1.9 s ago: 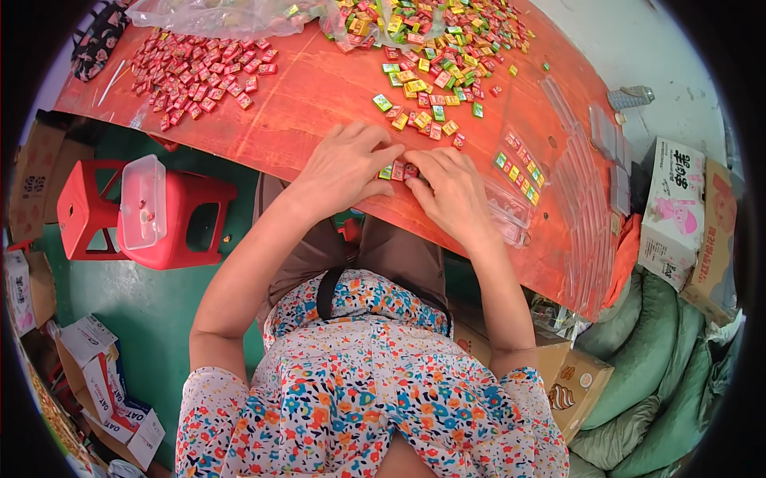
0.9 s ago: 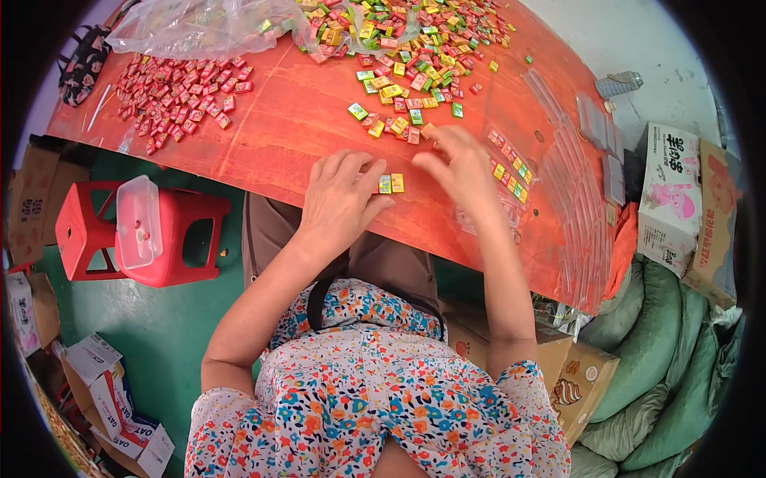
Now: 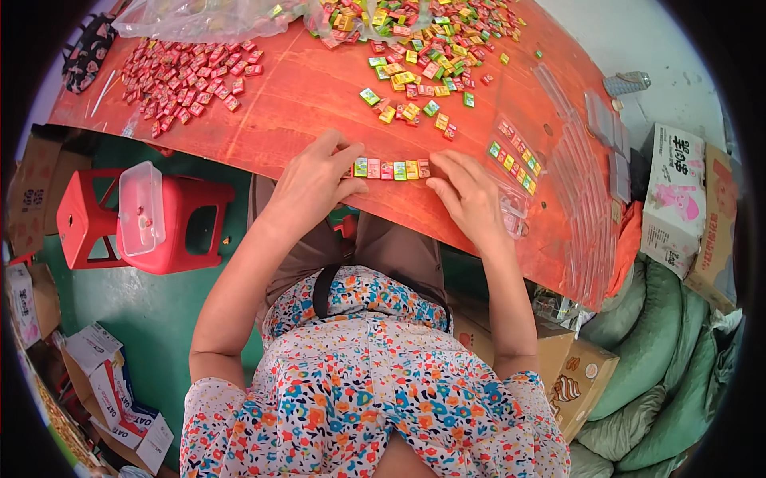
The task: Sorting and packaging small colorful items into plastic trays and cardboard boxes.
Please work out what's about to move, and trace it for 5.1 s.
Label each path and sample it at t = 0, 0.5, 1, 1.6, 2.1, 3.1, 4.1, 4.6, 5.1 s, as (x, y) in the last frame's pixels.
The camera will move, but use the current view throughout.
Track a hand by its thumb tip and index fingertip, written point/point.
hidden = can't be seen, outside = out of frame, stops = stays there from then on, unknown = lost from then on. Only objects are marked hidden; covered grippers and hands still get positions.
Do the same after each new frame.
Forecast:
first row of colorful wrapped candies: (388, 170) (470, 181) (525, 189) (521, 190) (521, 193) (510, 196) stops
second row of colorful wrapped candies: hidden hidden hidden hidden hidden hidden (387, 116) (387, 116) (373, 141)
left hand: (362, 183)/(359, 151) (415, 184)/(415, 164) (470, 197)/(479, 168) (465, 233)/(483, 165) (464, 242)/(488, 180) (456, 182)/(457, 119) (366, 120)/(365, 97) (351, 115)/(362, 96) (351, 156)/(346, 137)
right hand: (428, 182)/(433, 156) (445, 198)/(453, 174) (501, 204)/(507, 184) (505, 204)/(509, 184) (507, 206)/(509, 189) (487, 192)/(505, 159) (419, 130)/(419, 119) (413, 124)/(407, 105) (399, 155)/(393, 129)

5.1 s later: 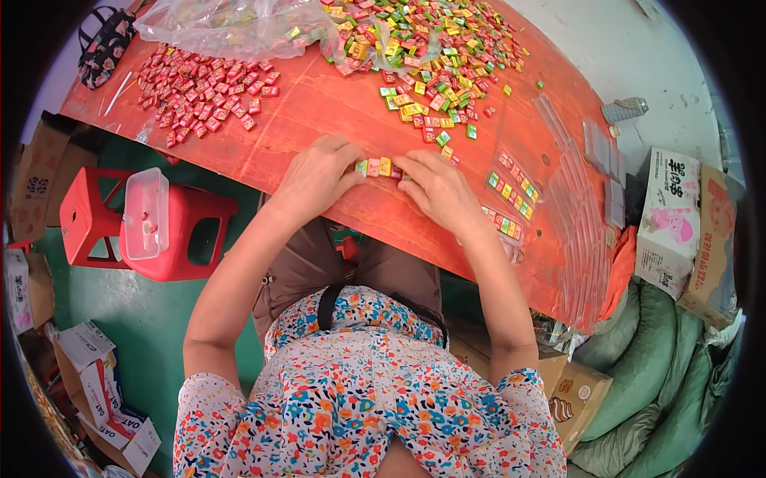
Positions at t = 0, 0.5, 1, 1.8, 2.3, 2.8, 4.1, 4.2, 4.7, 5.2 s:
second row of colorful wrapped candies: (381, 167) (383, 174) (382, 173) (377, 173) (386, 171) (400, 184) (478, 236) stops
left hand: (359, 181)/(355, 162) (356, 192)/(358, 153) (342, 194)/(338, 158) (343, 194)/(347, 156) (364, 190)/(366, 155) (387, 192)/(387, 176) (449, 258)/(468, 223) (450, 242)/(467, 221) (453, 238)/(459, 230) (459, 235)/(464, 229)
right hand: (404, 182)/(400, 157) (455, 168)/(461, 151) (451, 170)/(457, 151) (422, 154)/(433, 133) (422, 187)/(419, 165) (418, 200)/(421, 177) (471, 270)/(488, 233) (471, 269)/(490, 234) (448, 266)/(466, 223) (476, 259)/(490, 224)

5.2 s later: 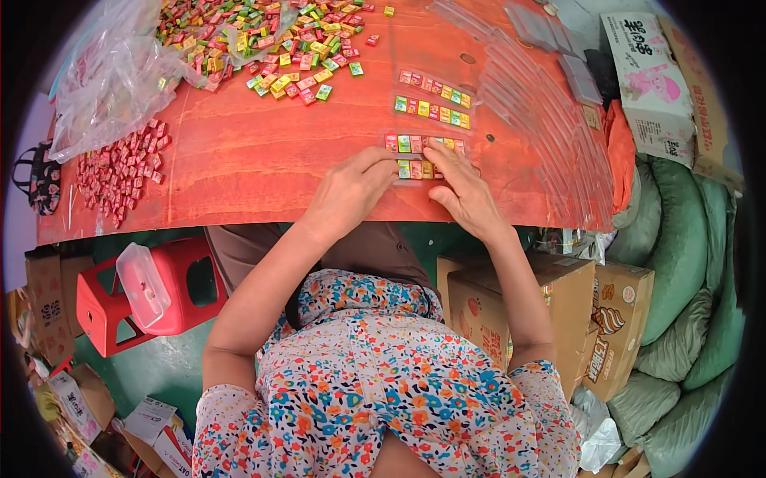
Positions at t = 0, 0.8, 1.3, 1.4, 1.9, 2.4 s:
second row of colorful wrapped candies: (421, 170) (428, 169) (431, 171) (434, 150) (430, 141) (434, 115)
clear plastic tray: (421, 146) (421, 146) (421, 146) (423, 147) (432, 150) (434, 123)
clear plastic tray: (421, 173) (421, 173) (430, 173) (433, 151) (429, 142) (434, 117)
left hand: (389, 178)/(391, 170) (383, 187)/(387, 158) (390, 167)/(379, 167) (389, 145)/(378, 146) (394, 130)/(378, 124) (403, 101)/(383, 93)
right hand: (423, 196)/(424, 152) (456, 190)/(468, 157) (469, 174)/(475, 160) (471, 156)/(478, 142) (465, 144)/(473, 131) (463, 120)/(473, 115)

